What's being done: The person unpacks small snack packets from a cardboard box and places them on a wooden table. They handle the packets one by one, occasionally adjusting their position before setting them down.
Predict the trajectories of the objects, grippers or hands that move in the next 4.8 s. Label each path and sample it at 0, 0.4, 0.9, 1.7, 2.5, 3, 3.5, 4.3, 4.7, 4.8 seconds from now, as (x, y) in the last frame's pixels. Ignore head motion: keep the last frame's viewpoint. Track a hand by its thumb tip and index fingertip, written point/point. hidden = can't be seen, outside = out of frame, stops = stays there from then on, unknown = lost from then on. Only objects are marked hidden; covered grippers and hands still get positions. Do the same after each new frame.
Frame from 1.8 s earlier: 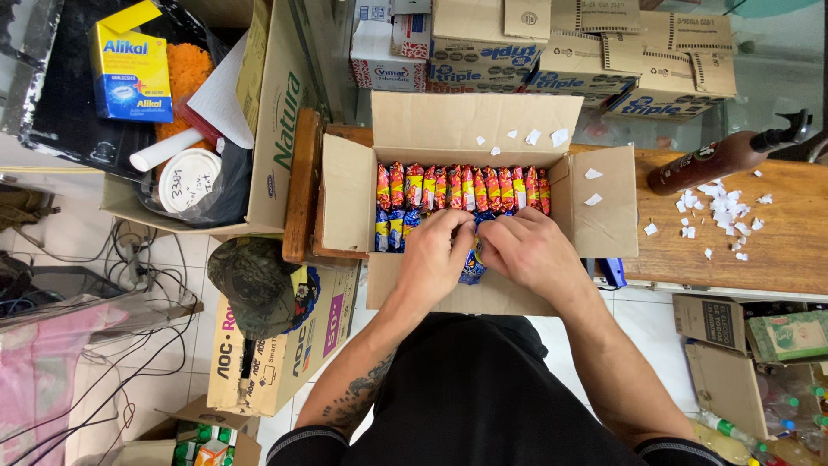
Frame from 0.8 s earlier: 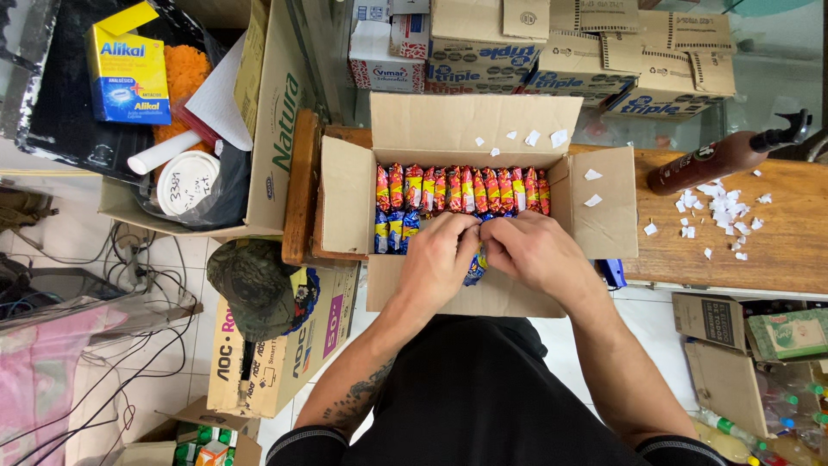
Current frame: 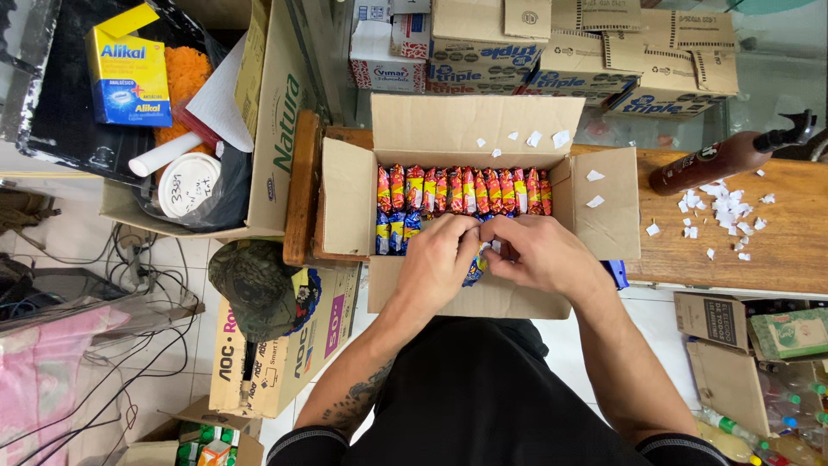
blue and yellow snack packet: (476, 259) (477, 259) (476, 259) (475, 263) (483, 263) (480, 257) (481, 254) (481, 233) stops
left hand: (474, 231)/(479, 228) (472, 231)/(479, 229) (472, 227)/(477, 226) (470, 229)/(477, 225) (476, 230)/(482, 228) (469, 225)/(475, 222) (471, 222)/(478, 222) (493, 255)/(491, 187) (479, 239)/(474, 214) (479, 237)/(478, 212)
right hand: (483, 256)/(486, 240) (489, 251)/(493, 244) (490, 252)/(483, 239) (480, 244)/(492, 249) (493, 249)/(499, 253) (499, 255)/(494, 250) (501, 250)/(499, 232) (503, 231)/(496, 233) (511, 235)/(504, 238) (508, 245)/(505, 239)

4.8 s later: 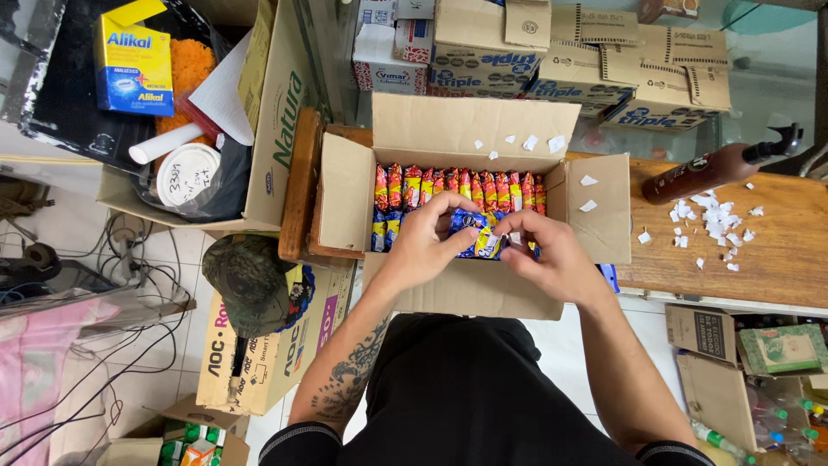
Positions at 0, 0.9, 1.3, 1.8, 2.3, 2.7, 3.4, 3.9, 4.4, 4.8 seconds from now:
blue and yellow snack packet: (477, 236) (478, 241) (473, 235) (483, 238) (584, 249) (714, 283) outside outside stops
small white label scrap: (515, 238) (513, 242) (518, 240) (528, 238) (637, 262) (726, 290) hidden hidden hidden hidden
left hand: (474, 235)/(474, 210) (473, 223)/(473, 216) (466, 222)/(465, 215) (473, 224)/(469, 211) (581, 234)/(577, 218) (722, 274)/(720, 258) outside outside outside outside/(825, 271)
right hand: (502, 243)/(499, 237) (499, 245)/(494, 245) (504, 245)/(499, 246) (523, 241)/(521, 238) (641, 259)/(641, 253) (727, 284)/(729, 284) (753, 313)/(758, 312) (783, 387)/(779, 392) (805, 373)/(796, 370) (761, 257)/(757, 258)

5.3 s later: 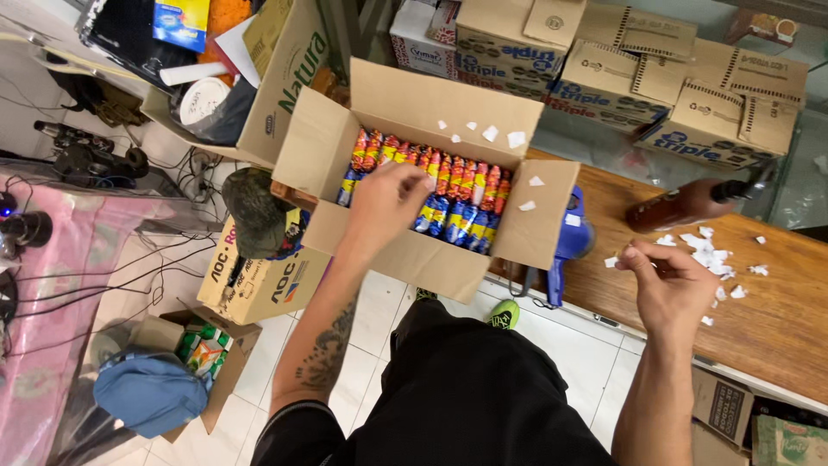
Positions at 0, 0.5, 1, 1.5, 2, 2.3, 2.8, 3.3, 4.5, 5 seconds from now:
blue and yellow snack packet: (426, 215) (429, 214) (442, 215) (431, 210) (430, 208) (428, 204) (431, 204) (428, 194) (418, 179) (420, 176)
small white label scrap: (621, 260) (571, 222) (520, 182) (545, 195) (562, 198) (557, 179) stops
left hand: (432, 184)/(434, 184) (434, 215)/(446, 193) (440, 218)/(437, 204) (431, 212)/(429, 197) (428, 208)/(423, 192) (425, 206)/(421, 190) (427, 208)/(424, 192) (420, 194)/(417, 176) (410, 170)/(415, 156) (409, 175)/(413, 156)
right hand: (624, 247)/(633, 242) (601, 233)/(580, 261) (533, 198)/(537, 181) (553, 209)/(557, 198) (566, 205)/(565, 195) (611, 173)/(623, 167) (625, 106)/(621, 98) (543, 133)/(558, 107) (417, 191)/(413, 173) (421, 194)/(420, 184)

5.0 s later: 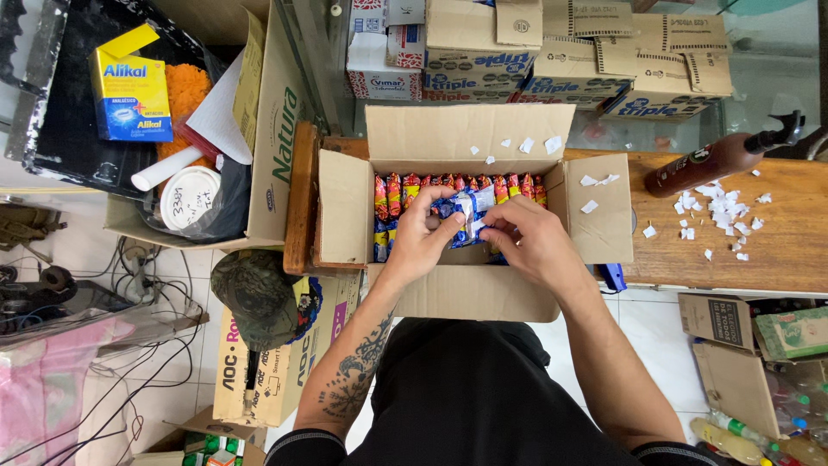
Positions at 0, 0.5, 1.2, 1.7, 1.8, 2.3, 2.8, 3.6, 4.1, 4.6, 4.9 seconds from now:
right hand: (485, 232)/(483, 223) (473, 238)/(472, 211) (465, 238)/(476, 217) (466, 240)/(474, 219) (466, 242)/(476, 220) (467, 243)/(472, 215) (470, 238)/(476, 225) (470, 238)/(481, 223) (482, 222)/(477, 219) (481, 217)/(482, 217) (475, 222)/(473, 221)

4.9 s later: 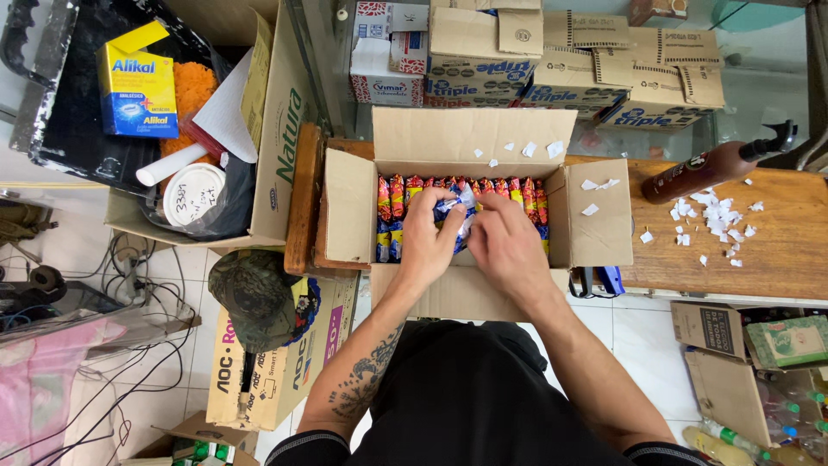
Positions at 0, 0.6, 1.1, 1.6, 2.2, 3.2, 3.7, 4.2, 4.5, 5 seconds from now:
right hand: (479, 224)/(478, 223) (487, 214)/(485, 217) (487, 216)/(484, 216) (483, 212)/(482, 212) (478, 212)/(479, 214) (479, 227)/(482, 227) (485, 225)/(504, 242) (480, 221)/(482, 215) (474, 215)/(480, 202) (471, 219)/(468, 212)

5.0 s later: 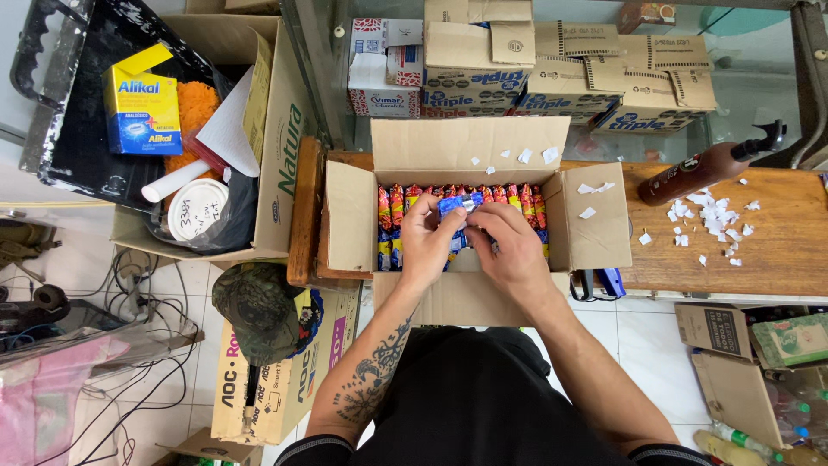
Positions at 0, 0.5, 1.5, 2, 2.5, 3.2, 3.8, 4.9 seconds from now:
blue and yellow snack packet: (458, 214) (458, 218) (459, 221) (465, 217) (468, 212) (467, 214) (465, 205) (474, 230)
left hand: (460, 210)/(451, 214) (460, 207)/(453, 219) (462, 207)/(451, 225) (467, 210)/(456, 227) (475, 209)/(460, 227) (477, 202)/(463, 222) (464, 193)/(457, 215) (475, 211)/(466, 224)
right hand: (470, 225)/(467, 219) (472, 227)/(471, 226) (474, 234)/(474, 235) (481, 225)/(477, 226) (489, 218)/(489, 223) (496, 227)/(494, 221) (492, 240)/(491, 237) (493, 230)/(491, 225)

